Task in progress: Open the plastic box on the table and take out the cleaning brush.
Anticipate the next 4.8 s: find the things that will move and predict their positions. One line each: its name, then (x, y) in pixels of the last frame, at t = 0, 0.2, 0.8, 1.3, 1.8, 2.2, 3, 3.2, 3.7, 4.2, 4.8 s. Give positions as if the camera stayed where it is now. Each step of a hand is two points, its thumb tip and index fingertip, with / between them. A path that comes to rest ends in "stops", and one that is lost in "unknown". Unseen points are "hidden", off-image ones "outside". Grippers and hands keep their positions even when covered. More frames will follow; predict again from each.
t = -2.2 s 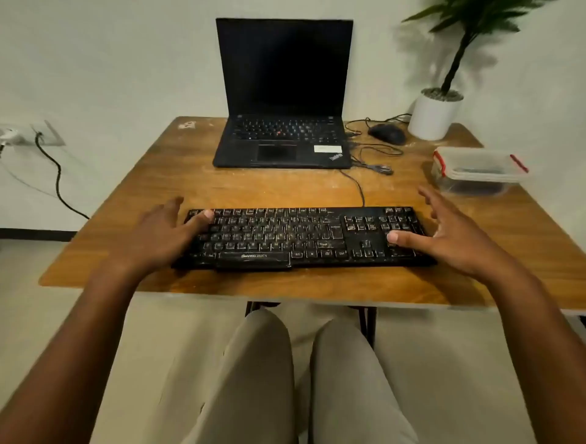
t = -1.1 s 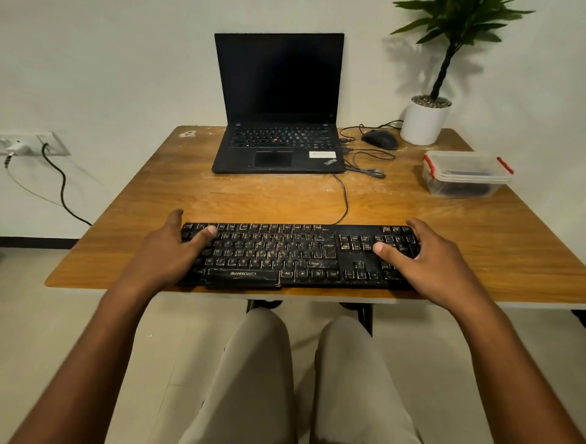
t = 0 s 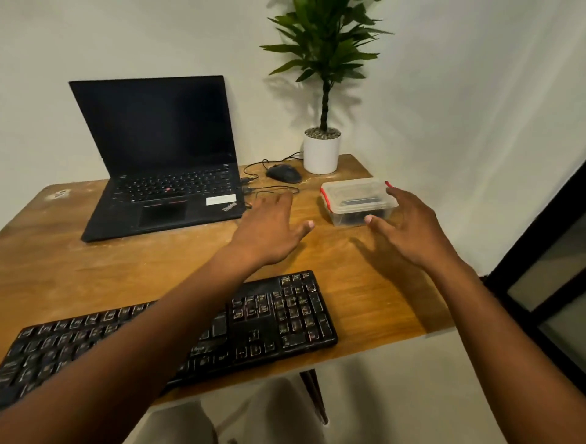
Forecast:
clear plastic box with red latches: (358, 207) (358, 207) (362, 207) (381, 229) stops
translucent plastic lid: (358, 194) (358, 194) (362, 195) (381, 216) (382, 216) (384, 214) (386, 214) (386, 214) (391, 207) (422, 257) (415, 285)
left hand: (312, 221)/(292, 193) (331, 202)/(313, 185) (332, 197)/(333, 206) (349, 216)/(348, 228) (337, 223)/(346, 232) (384, 225)/(358, 195) (386, 242)/(364, 202) (386, 239)/(364, 196) (389, 232)/(364, 181) (426, 290)/(397, 216) (422, 318)/(393, 252)
right hand: (367, 216)/(383, 187) (378, 196)/(391, 175) (391, 188)/(393, 182) (415, 207)/(415, 201) (413, 207)/(416, 202) (413, 207)/(416, 202) (423, 221)/(419, 226) (423, 209)/(420, 210) (423, 197)/(422, 202) (457, 246)/(457, 246) (456, 289)/(451, 285)

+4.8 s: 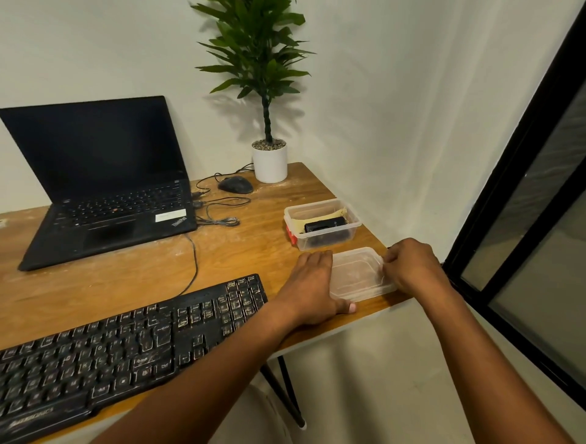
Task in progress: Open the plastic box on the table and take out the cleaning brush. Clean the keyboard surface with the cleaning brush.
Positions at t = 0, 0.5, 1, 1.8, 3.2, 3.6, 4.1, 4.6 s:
black cleaning brush: (325, 225) (325, 225) (318, 224) (286, 197) (25, 275) (21, 280) outside outside
left hand: (356, 304)/(331, 248) (342, 285)/(326, 237) (320, 274)/(310, 240) (283, 253)/(271, 215) (68, 285)/(69, 281) (62, 286)/(61, 284) (36, 306)/(34, 297) outside
right hand: (389, 275)/(385, 272) (327, 218)/(326, 202) (330, 227)/(321, 221) (301, 196)/(295, 191) (82, 259)/(83, 247) (77, 279)/(81, 251) (41, 302)/(48, 240) outside

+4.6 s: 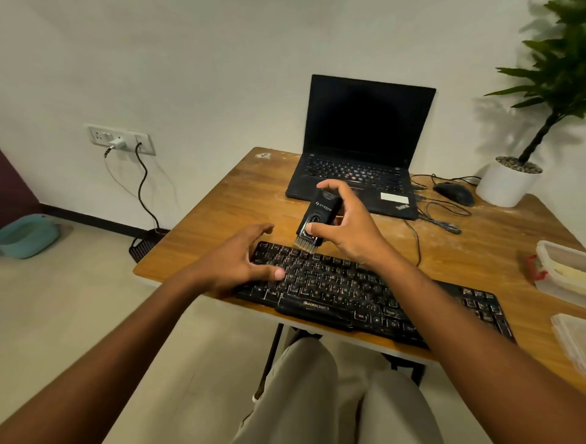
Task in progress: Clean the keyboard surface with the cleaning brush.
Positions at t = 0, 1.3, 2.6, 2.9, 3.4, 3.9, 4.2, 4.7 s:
black cleaning brush: (318, 220) (263, 222) (272, 219) (277, 219) (270, 217) (277, 216) (305, 228) (293, 226)
left hand: (287, 274)/(276, 224) (256, 309)/(268, 236) (256, 310)/(267, 236) (256, 309)/(266, 236) (257, 309)/(266, 235) (256, 310)/(266, 237) (256, 310)/(267, 239) (254, 310)/(270, 235)
right hand: (306, 228)/(318, 188) (257, 234)/(248, 195) (267, 232)/(255, 192) (272, 231)/(258, 193) (263, 231)/(256, 191) (273, 231)/(262, 190) (302, 243)/(285, 202) (287, 241)/(279, 202)

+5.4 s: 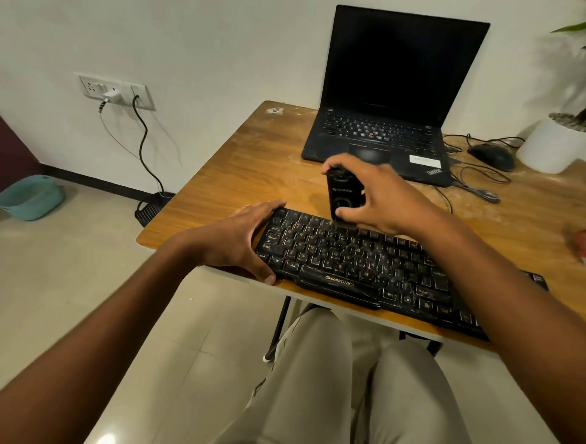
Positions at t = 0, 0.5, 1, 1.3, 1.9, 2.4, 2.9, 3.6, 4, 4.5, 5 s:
black cleaning brush: (346, 196) (327, 187) (322, 179) (331, 190) (306, 180) (313, 183) (304, 188) (314, 183) (305, 197) (304, 194) (295, 190)
left hand: (271, 283)/(286, 201) (272, 283)/(286, 201) (272, 286)/(283, 195) (272, 285)/(283, 194) (273, 284)/(281, 194) stops
right hand: (338, 212)/(325, 166) (321, 204)/(306, 160) (313, 199)/(301, 151) (327, 207)/(308, 161) (296, 199)/(292, 152) (303, 199)/(299, 154) (298, 207)/(290, 160) (308, 202)/(296, 154) (300, 218)/(283, 172) (301, 213)/(283, 168) (290, 208)/(274, 163)

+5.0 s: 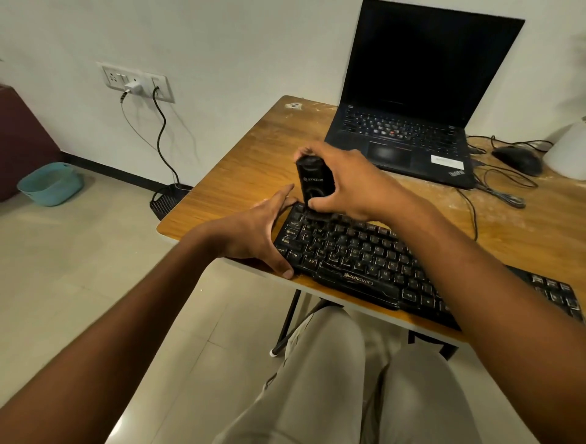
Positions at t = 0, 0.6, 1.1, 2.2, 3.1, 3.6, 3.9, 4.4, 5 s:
black cleaning brush: (317, 186) (324, 184) (320, 192) (356, 201) (307, 201) (323, 202) (303, 190) (301, 196) (328, 201)
left hand: (292, 280)/(300, 185) (290, 280)/(295, 187) (289, 280)/(296, 187) (288, 280)/(297, 187) (291, 279)/(305, 194) (290, 280)/(298, 186) (291, 278)/(306, 198) (290, 277)/(305, 194) (289, 281)/(297, 185)
right hand: (311, 204)/(297, 157) (312, 202)/(312, 154) (310, 208)/(310, 161) (346, 220)/(340, 172) (298, 219)/(293, 173) (313, 220)/(306, 173) (293, 209)/(289, 159) (290, 210)/(289, 163) (318, 220)/(313, 173)

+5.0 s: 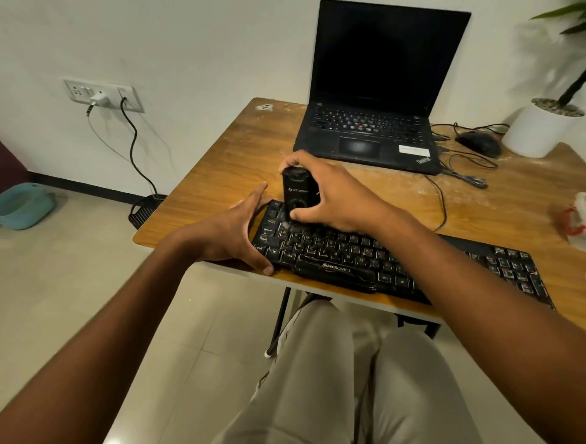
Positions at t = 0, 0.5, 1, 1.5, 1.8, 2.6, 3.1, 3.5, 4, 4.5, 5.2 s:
black cleaning brush: (300, 197) (312, 201) (325, 204) (326, 199) (272, 199) (288, 198) (279, 201) (322, 209) (314, 205) (322, 204) (326, 209)
left hand: (270, 278)/(271, 184) (270, 278)/(271, 184) (270, 277)/(271, 184) (269, 277)/(271, 185) (272, 274)/(281, 198) (273, 275)/(278, 189) (274, 274)/(283, 196) (270, 277)/(269, 185) stops
right hand: (292, 216)/(283, 171) (307, 220)/(292, 174) (317, 224)/(304, 176) (322, 219)/(305, 170) (264, 216)/(259, 168) (281, 215)/(266, 170) (274, 217)/(257, 173) (316, 229)/(299, 182) (308, 222)/(291, 176) (314, 220)/(299, 173) (315, 226)/(314, 182)

